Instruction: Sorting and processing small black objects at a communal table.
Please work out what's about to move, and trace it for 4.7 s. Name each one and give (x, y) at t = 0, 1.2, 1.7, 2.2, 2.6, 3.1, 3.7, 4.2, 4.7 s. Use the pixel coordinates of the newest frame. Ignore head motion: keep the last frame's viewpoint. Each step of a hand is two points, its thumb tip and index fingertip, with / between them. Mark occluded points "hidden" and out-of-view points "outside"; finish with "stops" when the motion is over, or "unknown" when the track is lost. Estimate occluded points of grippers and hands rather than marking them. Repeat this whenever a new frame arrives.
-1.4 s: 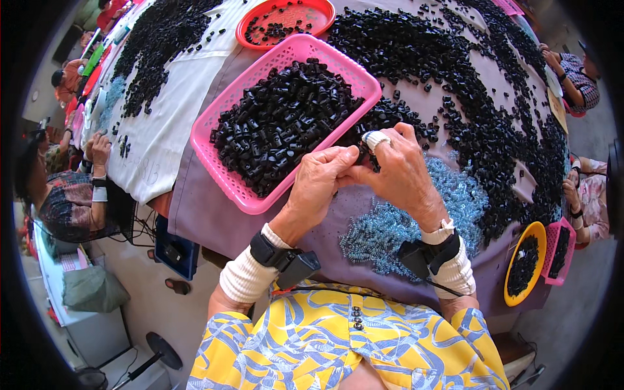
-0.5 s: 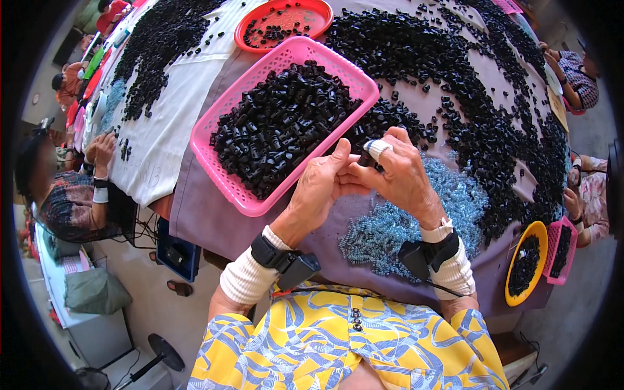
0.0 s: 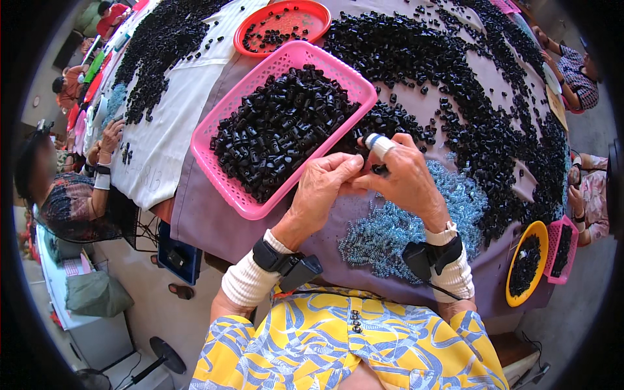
left hand: (356, 156)/(367, 165) (340, 179)/(348, 175) (346, 186)/(351, 184) (351, 173)/(360, 167) (339, 179)/(345, 174) (338, 177)/(345, 171) (337, 175)/(345, 171) (344, 177)/(351, 171) (353, 187)/(359, 175)
right hand: (361, 176)/(373, 159) (373, 173)/(371, 172) (372, 177)/(378, 171) (370, 174)/(374, 167) (380, 187)/(383, 184) (379, 207)/(373, 204) (376, 192)/(376, 190) (368, 179)/(372, 172) (367, 183)/(370, 176)

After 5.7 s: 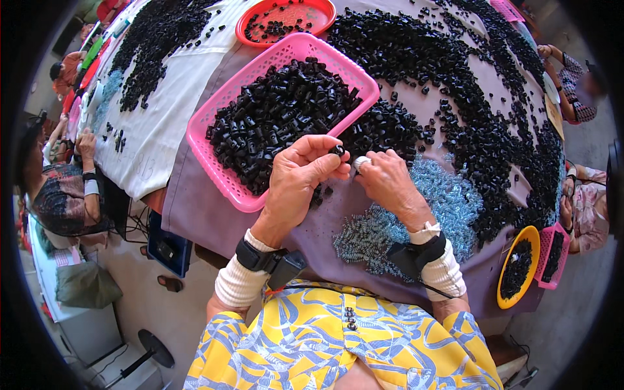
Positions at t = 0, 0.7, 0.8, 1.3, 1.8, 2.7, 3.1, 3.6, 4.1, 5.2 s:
small black plastic socket: (338, 150) (357, 151) (358, 151) (365, 153) (363, 152) (361, 159) (361, 163) (363, 168) (367, 168) (376, 159)
small black plastic cap: hidden (373, 146) (373, 148) (377, 149) (372, 148) (368, 158) (368, 162) (368, 167) (371, 167) (381, 161)
left hand: (332, 154)/(336, 142) (355, 155)/(357, 141) (355, 156)/(357, 142) (360, 157)/(365, 145) (362, 159)/(365, 144) (361, 167)/(364, 154) (361, 169)/(364, 159) (360, 176)/(363, 165) (361, 175)/(366, 161) (369, 155)/(376, 163)
right hand: (363, 174)/(363, 171) (372, 156)/(374, 147) (374, 157)/(375, 148) (379, 155)/(387, 147) (372, 159)/(380, 156) (376, 166)/(380, 166) (378, 171)/(380, 170) (377, 177)/(378, 174) (377, 177)/(379, 175) (372, 168)/(385, 160)

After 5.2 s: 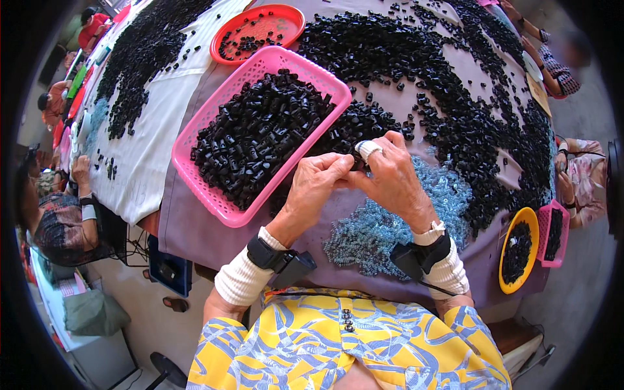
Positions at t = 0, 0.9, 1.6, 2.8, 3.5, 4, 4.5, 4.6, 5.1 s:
small black plastic socket: hidden hidden hidden hidden (337, 155) (333, 163) (338, 166) (340, 165) (347, 167)
left hand: (347, 158)/(356, 165) (343, 157)/(356, 168) (329, 111)/(323, 105) (300, 158)/(306, 151) (335, 161)/(339, 145) (319, 154)/(330, 146) (342, 172)/(341, 156) (347, 172)/(345, 157) (354, 173)/(350, 162)
right hand: (351, 171)/(363, 161) (356, 172)/(370, 167) (358, 181)/(370, 165) (337, 172)/(333, 169) (342, 163)/(344, 155) (355, 189)/(354, 187) (356, 166)/(356, 159) (356, 159)/(352, 150) (353, 161)/(350, 144)

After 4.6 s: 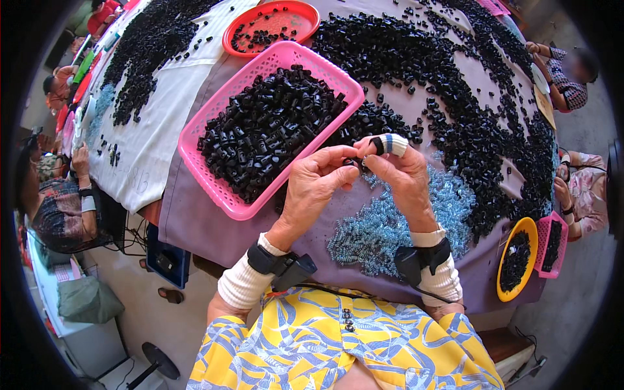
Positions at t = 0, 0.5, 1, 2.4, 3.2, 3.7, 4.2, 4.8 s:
small black plastic socket: (349, 163) (357, 165) (357, 163) (332, 152) (345, 157) (350, 154) (358, 155) (360, 157)
tiny translucent blue insert: (358, 160) (359, 160) (359, 161) (332, 151) (345, 156) (350, 153) hidden hidden
left hand: (356, 170)/(355, 155) (363, 171)/(360, 161) (365, 169)/(362, 159) (333, 162)/(334, 147) (350, 164)/(352, 155) (354, 163)/(354, 150) (358, 164)/(359, 148) (361, 168)/(363, 153)
right hand: (366, 159)/(363, 149) (363, 160)/(361, 143) (366, 162)/(363, 153) (340, 178)/(342, 173) (360, 174)/(366, 161) (367, 169)/(371, 161) (371, 156)/(378, 148) (369, 159)/(375, 151)

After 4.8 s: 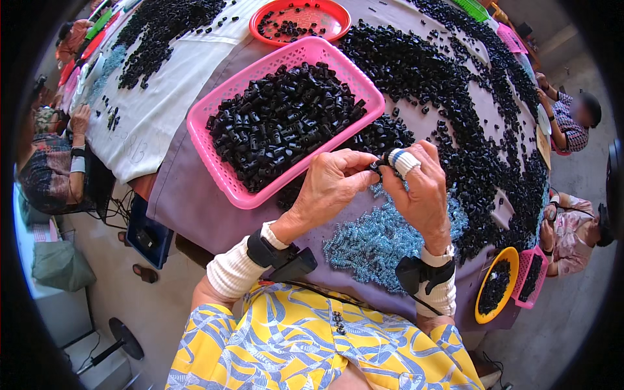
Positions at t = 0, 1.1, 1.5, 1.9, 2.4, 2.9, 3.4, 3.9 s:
right hand: (384, 168)/(392, 162) (390, 169)/(399, 161) (385, 169)/(393, 162) (383, 173)/(390, 166) (379, 175)/(387, 169) (378, 172)/(385, 169) (377, 171)/(380, 166) (378, 177)/(379, 172)

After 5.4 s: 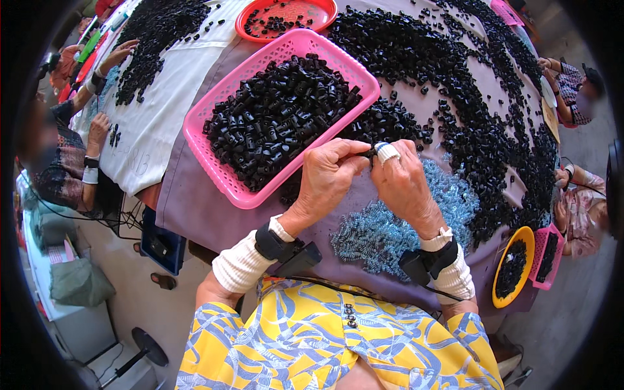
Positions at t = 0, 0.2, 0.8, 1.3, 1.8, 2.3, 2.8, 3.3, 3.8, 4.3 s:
small black plastic cap: (373, 152) (374, 152) (372, 157) (375, 156) (378, 160) (374, 163) (375, 165) (379, 166) (376, 156) (376, 155)
left hand: (358, 160)/(366, 147) (358, 158)/(367, 144) (361, 156)/(365, 150) (359, 149)/(372, 158) (361, 151)/(376, 161) (358, 153)/(370, 161) (359, 148)/(376, 158) (363, 152)/(378, 161) (356, 149)/(373, 159) (342, 139)/(370, 164)
right hand: (377, 162)/(379, 162) (377, 161)/(381, 161) (362, 167)/(375, 158) (367, 165)/(379, 157) (365, 168)/(379, 157) (363, 170)/(378, 164) (364, 169)/(378, 163) (371, 170)/(382, 166) (364, 168)/(381, 157) (371, 160)/(385, 153)

